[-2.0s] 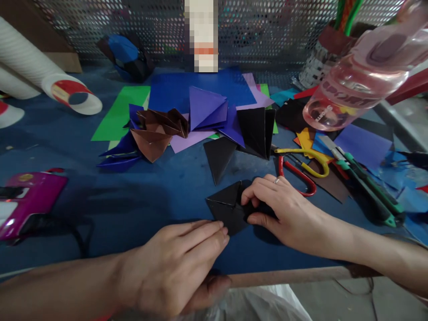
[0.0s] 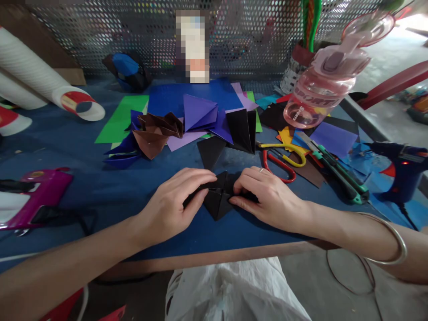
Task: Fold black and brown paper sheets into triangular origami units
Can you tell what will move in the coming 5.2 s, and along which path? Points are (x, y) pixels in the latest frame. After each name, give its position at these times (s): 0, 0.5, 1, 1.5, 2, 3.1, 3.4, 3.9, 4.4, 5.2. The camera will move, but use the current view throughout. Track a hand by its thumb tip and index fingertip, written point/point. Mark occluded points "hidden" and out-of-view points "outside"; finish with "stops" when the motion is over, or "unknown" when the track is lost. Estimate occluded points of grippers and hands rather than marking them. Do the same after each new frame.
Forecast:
black folded origami paper: (220, 195) (217, 189) (221, 181) (222, 196) (225, 180) (224, 178) (226, 178) (222, 182) (219, 193) (216, 188)
left hand: (205, 189)/(218, 181) (206, 187)/(208, 161) (211, 192)/(212, 170) (218, 193)/(216, 185) (214, 188)/(213, 190) (215, 185)/(203, 170) (222, 202)/(204, 169) (207, 187)/(206, 168) (211, 190)/(210, 168) (211, 178)/(209, 170)
right hand: (231, 198)/(238, 197) (235, 191)/(236, 188) (230, 186)/(240, 190) (233, 186)/(230, 182) (230, 194)/(228, 175) (231, 194)/(231, 159) (229, 198)/(229, 159) (231, 193)/(229, 185) (232, 201)/(225, 196) (231, 199)/(233, 199)

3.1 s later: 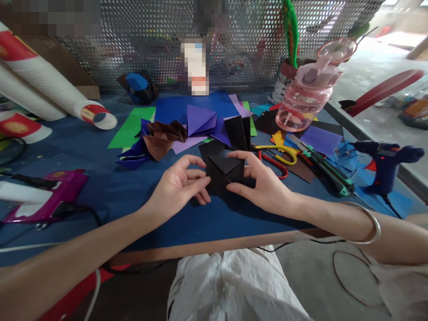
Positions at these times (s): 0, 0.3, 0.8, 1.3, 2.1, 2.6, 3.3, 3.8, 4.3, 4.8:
black folded origami paper: (223, 173) (225, 173) (221, 177) (218, 185) (215, 181) (220, 167) (227, 167) (226, 177) (223, 190) (219, 185)
left hand: (214, 179)/(204, 166) (221, 193)/(205, 165) (208, 181)/(206, 165) (211, 183)/(210, 165) (211, 171)/(209, 167) (212, 183)/(203, 162) (211, 186)/(212, 169) (208, 184)/(208, 169) (211, 186)/(215, 184) (222, 194)/(215, 198)
right hand: (229, 187)/(228, 157) (227, 191)/(227, 157) (229, 186)/(227, 180) (230, 192)/(223, 188) (229, 190)/(231, 191) (232, 177)/(236, 178) (228, 181)/(235, 181) (232, 185)/(228, 185) (224, 203)/(222, 192) (227, 192)/(226, 194)

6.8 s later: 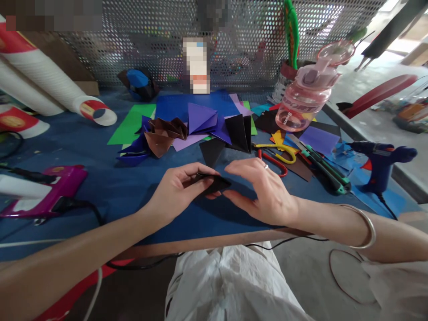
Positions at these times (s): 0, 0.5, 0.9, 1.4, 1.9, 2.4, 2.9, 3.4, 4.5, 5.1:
black folded origami paper: (215, 185) (215, 190) (217, 196) (219, 203) (221, 191) (223, 183) (222, 169) (213, 187) (195, 147) (170, 139)
left hand: (218, 183)/(221, 177) (217, 193)/(225, 181) (213, 197)/(224, 197) (208, 200)/(221, 205) (212, 192)/(205, 209) (214, 185)/(208, 201) (211, 174)/(210, 191) (220, 190)/(208, 202) (185, 154)/(185, 162) (205, 155)/(203, 151)
right hand: (228, 189)/(223, 174) (225, 193)/(235, 203) (228, 195)/(238, 207) (228, 200)/(240, 212) (231, 191)/(246, 205) (231, 183)/(243, 196) (229, 177)/(239, 190) (226, 191)/(232, 199) (229, 179)/(231, 186) (230, 180)/(229, 185)

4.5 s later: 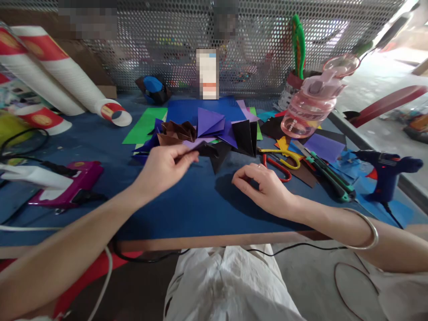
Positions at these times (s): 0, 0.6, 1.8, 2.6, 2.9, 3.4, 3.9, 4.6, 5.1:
black folded origami paper: (205, 149) (180, 142) stops
black folded origami paper: (219, 156) (219, 156) (227, 180) (230, 171) (226, 173) (219, 182) (226, 193) (223, 185) (223, 183)
left hand: (194, 155)/(193, 163) (213, 157)/(211, 153) (232, 163)/(230, 171) (232, 161)/(232, 165) (223, 174)/(227, 157) (228, 171)/(225, 158) (221, 185)/(229, 163) (215, 205)/(218, 204) (211, 202)/(216, 201)
right hand: (235, 180)/(236, 187) (236, 182)/(234, 186) (228, 204)/(229, 165) (235, 193)/(232, 163) (246, 185)/(238, 153) (248, 180)/(225, 171) (242, 199)/(230, 195) (238, 204)/(236, 200) (236, 186)/(240, 190)

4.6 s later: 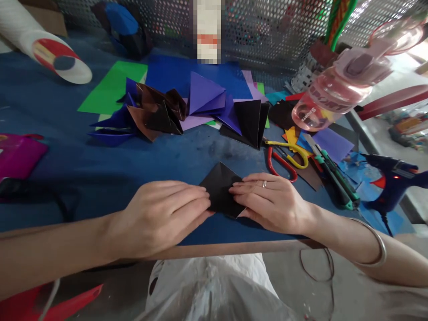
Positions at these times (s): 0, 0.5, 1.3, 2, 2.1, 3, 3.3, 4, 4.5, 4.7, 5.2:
black folded origami paper: (220, 190) (221, 189) (222, 180) (224, 179) (225, 180) (226, 181) (231, 182) (233, 185) stops
left hand: (207, 211)/(211, 210) (202, 208)/(210, 208) (191, 223)/(225, 210) (195, 214)/(226, 208) (195, 213)/(225, 207) (218, 232)/(227, 202) (218, 236)/(225, 202) (214, 237)/(226, 204) (217, 238)/(225, 202) (216, 239)/(227, 203) (207, 240)/(223, 206)
right hand: (236, 214)/(234, 204) (235, 190)/(239, 194) (228, 183)/(234, 182) (229, 181)/(233, 179) (230, 181)/(233, 178) (230, 181)/(232, 178) (228, 194)/(230, 173) (232, 196)/(240, 170) (235, 192)/(238, 174) (235, 194)/(239, 174) (237, 197)/(240, 171)

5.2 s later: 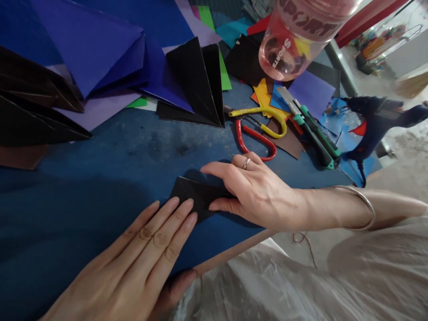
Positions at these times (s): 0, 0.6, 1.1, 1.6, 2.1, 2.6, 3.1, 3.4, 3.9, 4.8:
black folded origami paper: (198, 197) (199, 198) (190, 203) (184, 205) (180, 219) (190, 204) (185, 207) (184, 213) (187, 211) (190, 186)
left hand: (187, 262)/(194, 222) (188, 261)/(195, 221) (195, 265)/(200, 223) (190, 285)/(187, 229) (155, 296)/(163, 261) (203, 260)/(211, 218) (201, 264)/(208, 227) (175, 270)/(193, 238) (135, 224)/(153, 209) (203, 215)/(189, 209)
right hand: (207, 209)/(204, 170) (235, 188)/(213, 163) (205, 205)/(196, 202) (196, 205)/(185, 203) (201, 208)/(186, 206) (204, 206)/(186, 207) (203, 204)/(187, 206) (204, 203)/(189, 206) (198, 208)/(193, 186) (195, 202)/(210, 176)

